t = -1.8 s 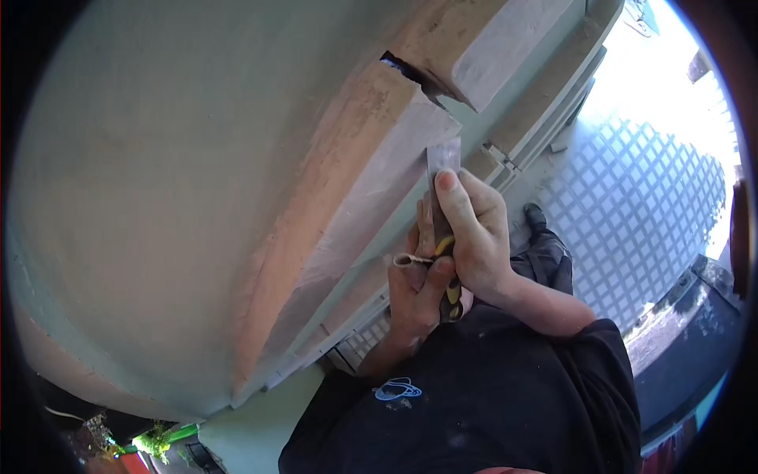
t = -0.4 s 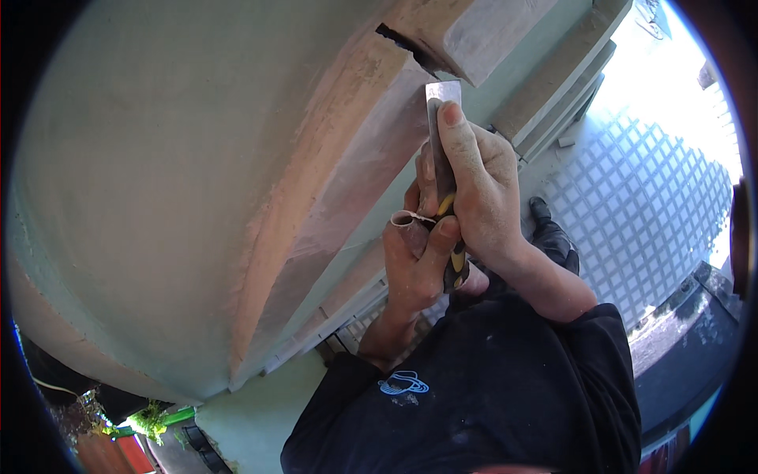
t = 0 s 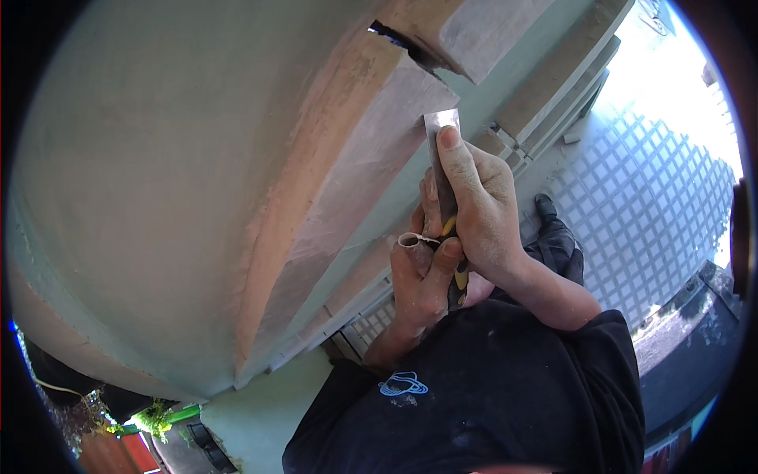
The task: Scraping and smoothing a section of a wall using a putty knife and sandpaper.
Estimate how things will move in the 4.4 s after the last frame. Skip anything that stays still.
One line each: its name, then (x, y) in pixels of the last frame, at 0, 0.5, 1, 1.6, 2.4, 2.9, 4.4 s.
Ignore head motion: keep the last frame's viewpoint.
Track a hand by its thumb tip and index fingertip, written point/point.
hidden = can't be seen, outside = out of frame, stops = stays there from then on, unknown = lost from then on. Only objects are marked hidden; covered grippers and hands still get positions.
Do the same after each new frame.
putty knife with black and yellow handle: (449, 213) (449, 210) (456, 201) (461, 197) (457, 211) (459, 188) (486, 179)
curled strip of brown sandpaper: (415, 249) (419, 251) (426, 239) (436, 238) (429, 246) (428, 225) (471, 206)
left hand: (456, 251)/(445, 195) (457, 237)/(436, 182) (465, 232)/(441, 178) (471, 231)/(452, 178) (469, 229)/(447, 175) (464, 224)/(453, 168) (500, 198)/(491, 169)
right hand: (454, 130)/(435, 194) (457, 131)/(432, 192) (460, 119)/(441, 184) (461, 115)/(446, 181) (451, 125)/(437, 187) (455, 99)/(442, 173) (455, 126)/(473, 176)

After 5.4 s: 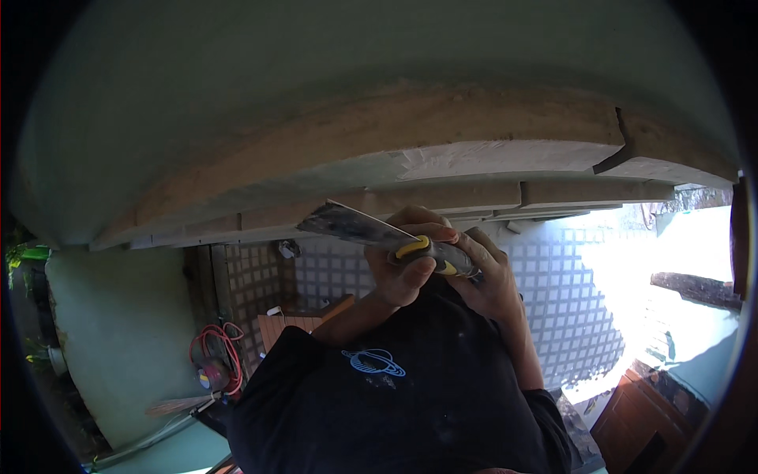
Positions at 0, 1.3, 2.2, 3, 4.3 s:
putty knife with black and yellow handle: (391, 243) (173, 244) (182, 236) (189, 230) (168, 218)
curled strip of brown sandpaper: hidden (452, 198) (578, 183) (390, 172) (510, 181)
left hand: (427, 265)/(446, 230) (178, 248)/(190, 223) (186, 241)/(200, 216) (191, 235)/(190, 205) (165, 231)/(152, 207)
right hand: (446, 276)/(449, 231) (469, 194)/(510, 177) (593, 165)/(625, 171) (422, 180)/(439, 161) (499, 172)/(555, 169)

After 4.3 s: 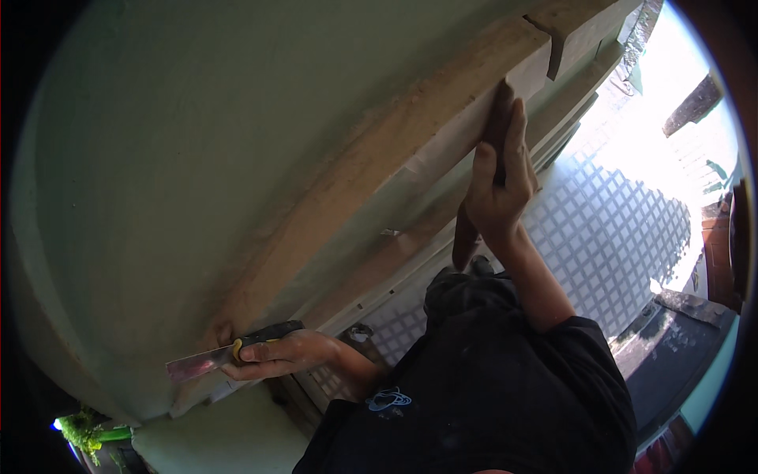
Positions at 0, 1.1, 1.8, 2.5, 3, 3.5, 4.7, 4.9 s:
curled strip of brown sandpaper: (494, 142) (512, 141) (400, 226) (496, 185) (492, 187) (458, 213) (444, 167) (486, 209)
left hand: (238, 362)/(215, 348) (239, 360)/(213, 346) (241, 357)/(214, 346) (240, 343)/(215, 349) stops
right hand: (482, 143)/(518, 105) (523, 99)/(546, 63) (391, 229)/(382, 202) (529, 113)/(541, 72) (520, 117)/(540, 78) (474, 160)/(495, 115) (473, 159)/(484, 118) (501, 129)/(527, 91)

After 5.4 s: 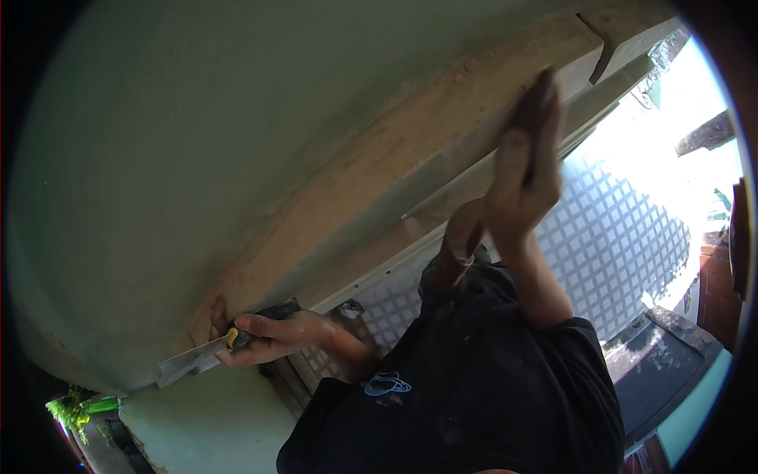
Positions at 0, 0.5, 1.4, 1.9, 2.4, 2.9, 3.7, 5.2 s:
putty knife with black and yellow handle: (230, 339) (230, 336) (229, 339) (230, 341) (228, 339) (228, 339) (233, 336) (512, 233)
curled strip of brown sandpaper: (476, 213) (451, 248) (450, 249) (461, 256) (449, 250) (466, 243) (486, 216) (479, 242)
left hand: (235, 326)/(213, 331) (234, 322)/(214, 328) (233, 326)/(209, 331) (233, 326)/(208, 332) (232, 324)/(205, 334) (232, 320)/(209, 327) (233, 318)/(215, 324) (528, 241)/(521, 223)
right hand: (521, 139)/(550, 90) (491, 163)/(511, 107) (479, 170)/(496, 129) (476, 166)/(493, 128) (462, 183)/(454, 149) (484, 160)/(500, 120) (470, 218)/(498, 170) (544, 244)/(526, 221)

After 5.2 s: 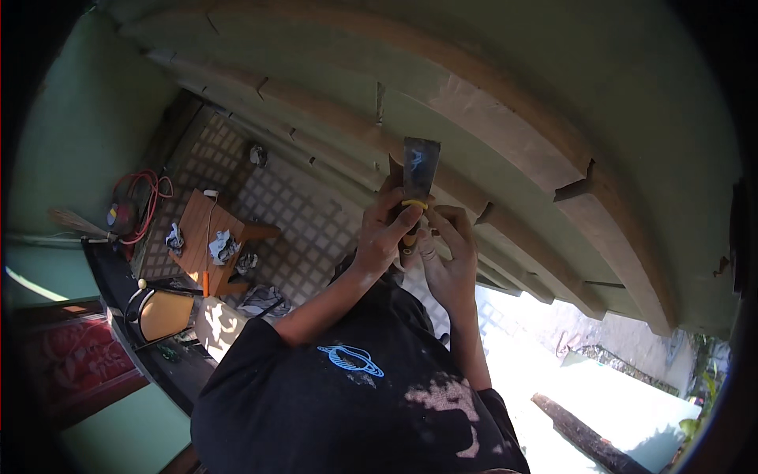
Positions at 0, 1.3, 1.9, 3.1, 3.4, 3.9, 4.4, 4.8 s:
putty knife with black and yellow handle: (415, 199) (445, 179) (420, 173) (420, 167) (417, 172) (414, 170) (418, 162) (412, 168)
curled strip of brown sandpaper: (396, 175) (424, 180) (403, 166) (408, 165) (408, 169) (408, 167) (417, 156) (406, 164)
left hand: (416, 212)/(425, 206) (436, 229)/(430, 205) (410, 217)/(411, 191) (404, 205)/(415, 179) (401, 210)/(413, 187) (402, 208)/(413, 186) (399, 205)/(413, 179) (397, 206)/(410, 186)
right hand: (419, 233)/(429, 209) (465, 148)/(447, 158) (444, 134)/(420, 145) (453, 128)/(414, 146) (451, 132)/(414, 150) (449, 131)/(412, 149) (457, 125)/(412, 145) (447, 127)/(407, 148)

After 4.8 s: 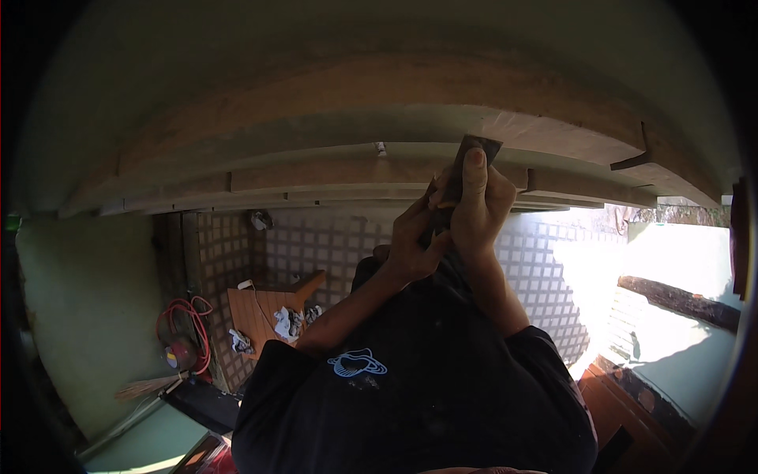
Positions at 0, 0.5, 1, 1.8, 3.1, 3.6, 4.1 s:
putty knife with black and yellow handle: (452, 196) (450, 184) (440, 198) (420, 195) (404, 191) stops
curled strip of brown sandpaper: (435, 184) (435, 168) (417, 188) (406, 191) (368, 252) (371, 252) (359, 255)
left hand: (453, 234)/(450, 202) (453, 230)/(450, 204) (441, 234)/(434, 204) (411, 232)/(415, 218) (394, 218)/(403, 209) (393, 214)/(395, 215) (393, 217)/(395, 213)
right hand: (481, 149)/(443, 185) (484, 137)/(442, 172) (473, 155)/(432, 183) (458, 156)/(420, 172) (447, 148)/(407, 171) (459, 146)/(412, 171) (464, 147)/(414, 167)

